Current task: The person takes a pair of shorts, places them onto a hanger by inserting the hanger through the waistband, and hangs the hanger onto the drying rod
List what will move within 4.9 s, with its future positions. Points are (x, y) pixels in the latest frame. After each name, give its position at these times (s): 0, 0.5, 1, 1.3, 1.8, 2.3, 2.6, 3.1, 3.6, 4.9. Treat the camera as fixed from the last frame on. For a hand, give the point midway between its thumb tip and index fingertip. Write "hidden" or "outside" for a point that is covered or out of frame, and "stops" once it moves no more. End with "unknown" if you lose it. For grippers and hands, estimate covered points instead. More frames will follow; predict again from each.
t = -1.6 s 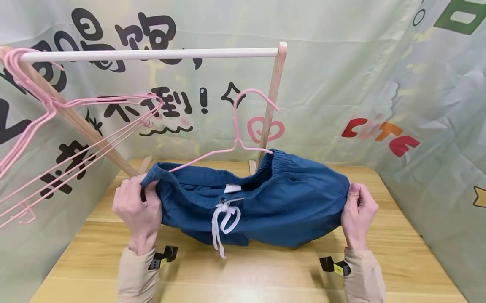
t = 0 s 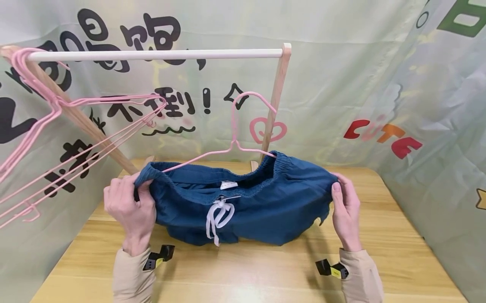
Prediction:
blue drawstring shorts: (239, 202) (197, 188) (182, 187) (180, 186) (175, 186) (171, 185) (164, 182) (149, 177) (135, 164) (137, 169)
pink clothes hanger: (235, 146) (190, 131) (177, 130) (172, 129) (161, 129) (156, 126) (149, 121) (135, 107) (113, 92) (120, 100)
left hand: (146, 176) (99, 179) (84, 178) (79, 179) (69, 181) (61, 181) (52, 177) (35, 176) (20, 166) (37, 170)
right hand: (338, 178) (303, 149) (279, 119) (273, 111) stops

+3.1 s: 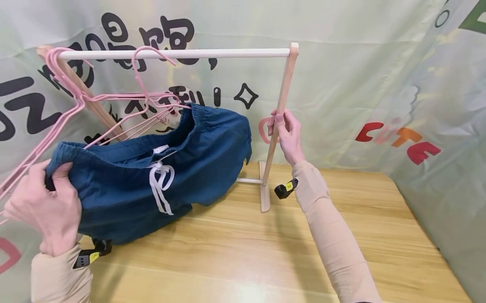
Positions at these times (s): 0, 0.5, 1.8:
blue drawstring shorts: (159, 171) (147, 157) (149, 162)
pink clothes hanger: (149, 104) (130, 90) (136, 97)
left hand: (59, 164) (47, 155) (61, 159)

